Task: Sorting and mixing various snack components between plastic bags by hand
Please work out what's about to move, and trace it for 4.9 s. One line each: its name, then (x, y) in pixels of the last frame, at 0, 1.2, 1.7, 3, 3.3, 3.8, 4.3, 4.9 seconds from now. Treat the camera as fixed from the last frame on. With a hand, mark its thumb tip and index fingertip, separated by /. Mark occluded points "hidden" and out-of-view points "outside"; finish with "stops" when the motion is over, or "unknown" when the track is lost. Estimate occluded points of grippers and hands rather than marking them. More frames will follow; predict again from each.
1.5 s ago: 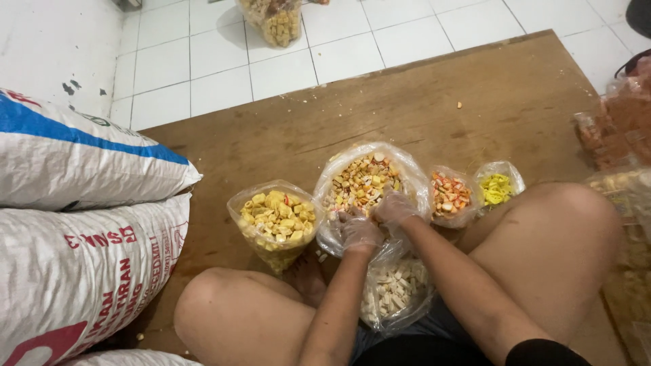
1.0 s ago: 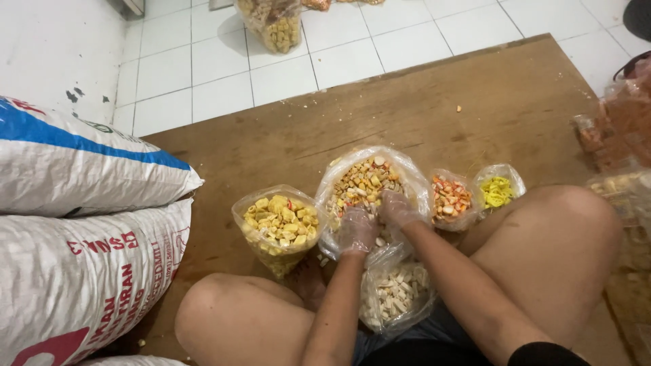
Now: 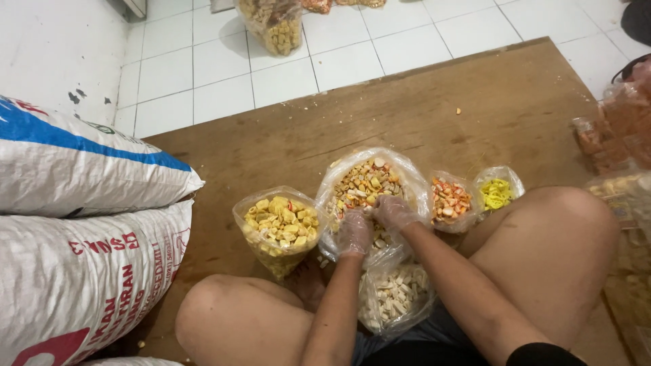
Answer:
handful of yellow snack pieces: hidden hidden hidden (360, 203) (358, 182) (355, 178) (348, 173) (350, 175)
left hand: (369, 220)/(368, 224) (369, 223)/(367, 229) (375, 231)/(368, 229) (363, 192)/(356, 178) (340, 173)/(355, 168) (332, 166)/(353, 160) stops
right hand: (367, 217)/(373, 216) (368, 220)/(374, 215) (371, 225)/(374, 220) (385, 165)/(378, 157) (390, 163)/(378, 150) (387, 157)/(380, 149) (357, 180)/(351, 172) (359, 184)/(357, 178)

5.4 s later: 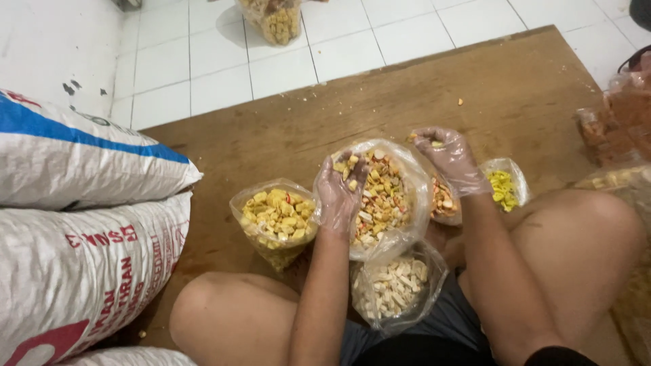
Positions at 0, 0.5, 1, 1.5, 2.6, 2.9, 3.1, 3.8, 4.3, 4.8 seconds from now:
left hand: (326, 158)/(348, 152) (325, 156)/(348, 150) (335, 151)/(357, 143) (335, 159)/(351, 160) (331, 152)/(344, 151) (333, 156)/(340, 155) (336, 152)/(341, 152) (323, 153)/(338, 137) (330, 153)/(345, 139) (338, 158)/(353, 144)
right hand: (411, 142)/(412, 134) (445, 164)/(450, 165) (441, 155)/(437, 147) (351, 181)/(336, 163) (356, 168)/(350, 159) (356, 170)/(352, 164) (355, 172)/(354, 166) (373, 141)/(372, 137) (372, 153)/(375, 146) (385, 155)/(384, 148)

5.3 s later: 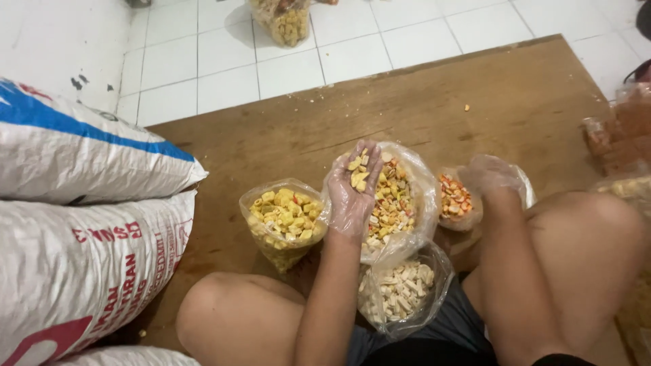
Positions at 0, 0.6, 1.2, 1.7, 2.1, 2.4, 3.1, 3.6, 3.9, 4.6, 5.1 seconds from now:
handful of yellow snack pieces: (359, 172) (370, 180) (345, 177) hidden hidden hidden hidden hidden hidden hidden hidden
yellow snack puff: hidden hidden hidden hidden hidden hidden (373, 167) (316, 196) hidden hidden hidden
left hand: (346, 157)/(363, 143) (353, 161)/(369, 159) (336, 158)/(351, 155) (303, 190)/(288, 206) (383, 194)/(373, 191) (372, 221)/(363, 208) (365, 224)/(363, 228) (361, 225)/(362, 226) (368, 194)/(366, 186) (348, 158)/(354, 142) (304, 196)/(310, 190)
right hand: (449, 156)/(447, 149) (382, 174)/(382, 168) (409, 249)/(403, 246) (397, 210)/(405, 202) (377, 208)/(381, 186) (383, 213)/(388, 210) (374, 173)/(371, 162) (332, 202)/(324, 184) (363, 157)/(362, 140) (389, 137)/(386, 130) (378, 150)/(377, 146)

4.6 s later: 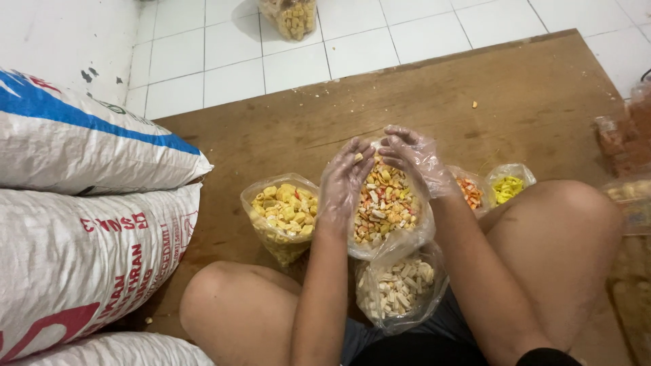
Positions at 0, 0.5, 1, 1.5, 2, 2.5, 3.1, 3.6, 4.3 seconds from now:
yellow snack puff: hidden hidden hidden hidden hidden hidden (377, 142) (380, 135) (390, 126)
few orange and white snack pieces: hidden hidden hidden hidden hidden hidden (362, 159) (363, 151) (346, 156)
left hand: (350, 156)/(356, 140) (307, 192)/(313, 187) (345, 184)/(345, 191) (372, 210)/(363, 206) (372, 210)/(368, 213) (363, 171)/(364, 171) (356, 152)/(355, 149) (363, 142)/(358, 134) (323, 146)/(346, 129)
right hand: (392, 135)/(389, 128) (380, 148)/(380, 144) (378, 205)/(383, 205) (383, 214)/(388, 208) (390, 214)/(391, 207) (384, 161)/(380, 157) (373, 152)/(373, 136) (379, 139)/(378, 128) (392, 131)/(398, 112)

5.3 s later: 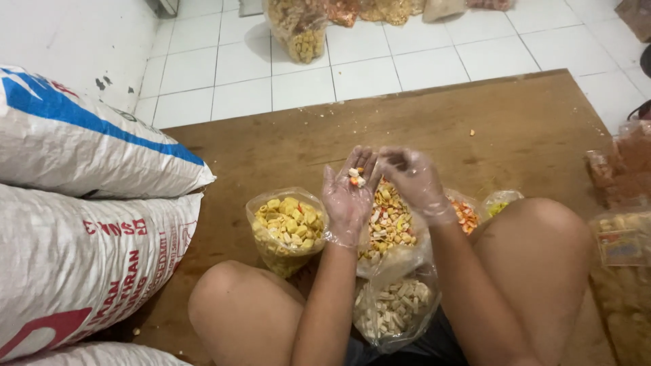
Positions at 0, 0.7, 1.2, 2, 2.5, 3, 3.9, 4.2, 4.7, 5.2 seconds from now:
few orange and white snack pieces: (356, 177) (363, 176) (364, 180) (367, 176) (369, 176) (372, 176) hidden hidden hidden hidden
left hand: (326, 169)/(358, 150) (338, 167)/(366, 151) (352, 171)/(369, 155) (346, 165)/(366, 150) (343, 172)/(357, 160) (353, 166)/(374, 150) (392, 227)/(383, 218) (383, 233)/(382, 223) (378, 232)/(372, 235) (379, 229)/(376, 233)
right hand: (374, 172)/(377, 155) (369, 177)/(373, 171) (362, 192)/(360, 179) (370, 175)/(366, 163) (321, 199)/(311, 188) (408, 157)/(390, 153) (463, 180)/(471, 190) (409, 183)/(409, 192) (386, 228)/(383, 236) (382, 232)/(383, 233)

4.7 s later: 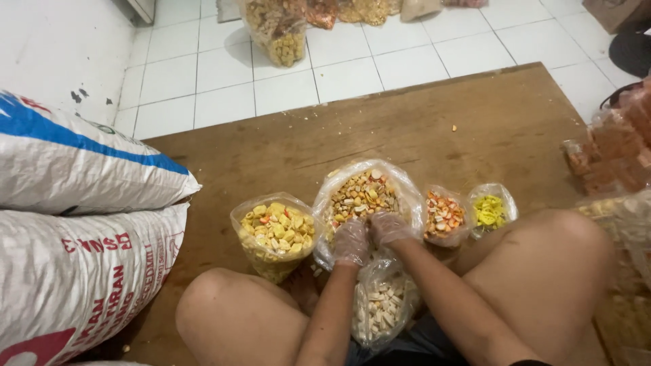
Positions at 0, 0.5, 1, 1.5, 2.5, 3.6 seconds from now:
small pale snack piece: hidden hidden hidden (372, 175) hidden (385, 168)
left hand: (366, 230)/(361, 234) (367, 227)/(365, 231) (358, 227)/(358, 233) (347, 183)/(342, 179) (345, 179)/(345, 176) (357, 184)/(355, 181)
right hand: (374, 226)/(371, 234) (370, 230)/(372, 231) (371, 225)/(369, 225) (369, 183)/(370, 176) (406, 187)/(406, 189) (385, 173)/(379, 159)

